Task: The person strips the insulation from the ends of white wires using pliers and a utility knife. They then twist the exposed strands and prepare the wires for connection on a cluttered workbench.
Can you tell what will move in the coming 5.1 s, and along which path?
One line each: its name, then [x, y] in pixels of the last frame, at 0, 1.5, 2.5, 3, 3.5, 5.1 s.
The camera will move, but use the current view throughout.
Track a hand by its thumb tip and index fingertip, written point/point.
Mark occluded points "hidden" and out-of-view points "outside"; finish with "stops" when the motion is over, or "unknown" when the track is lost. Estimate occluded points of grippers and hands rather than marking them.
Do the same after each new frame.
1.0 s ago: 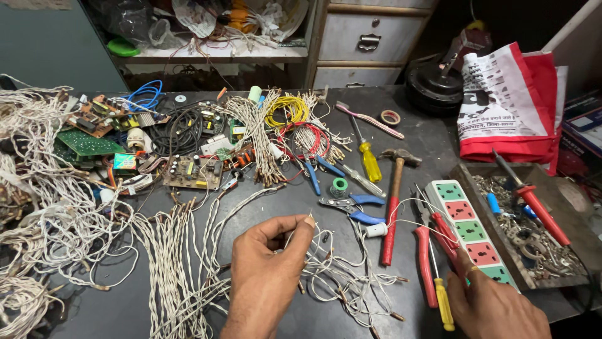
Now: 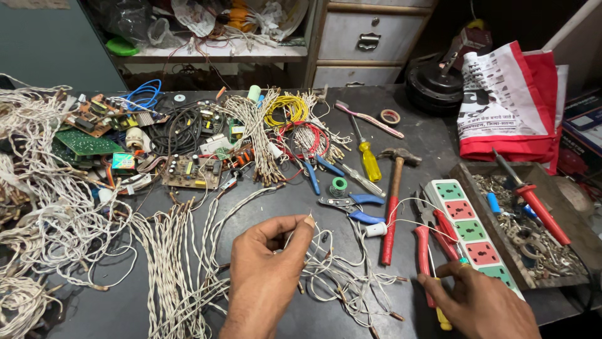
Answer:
red-handled pliers: [433, 235] [433, 235] [433, 235] [433, 235] [422, 256] hidden
small yellow screwdriver: [439, 290] [474, 305] [407, 170] stops
right hand: [424, 284]/[444, 288] [472, 320]/[463, 296] [450, 285]/[462, 277] [405, 290]/[439, 271] [427, 306]/[458, 267] unknown

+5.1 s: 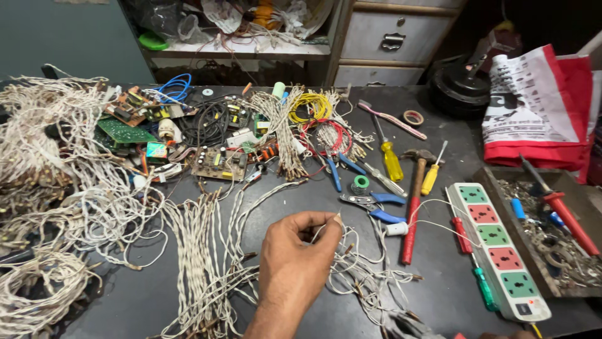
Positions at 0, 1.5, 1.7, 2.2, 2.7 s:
white twisted wire: [340, 247] [298, 240] [299, 241] stops
left hand: [339, 218]/[331, 221] [289, 227]/[286, 214] [293, 228]/[291, 217] [293, 234]/[294, 220] [293, 233]/[292, 224]

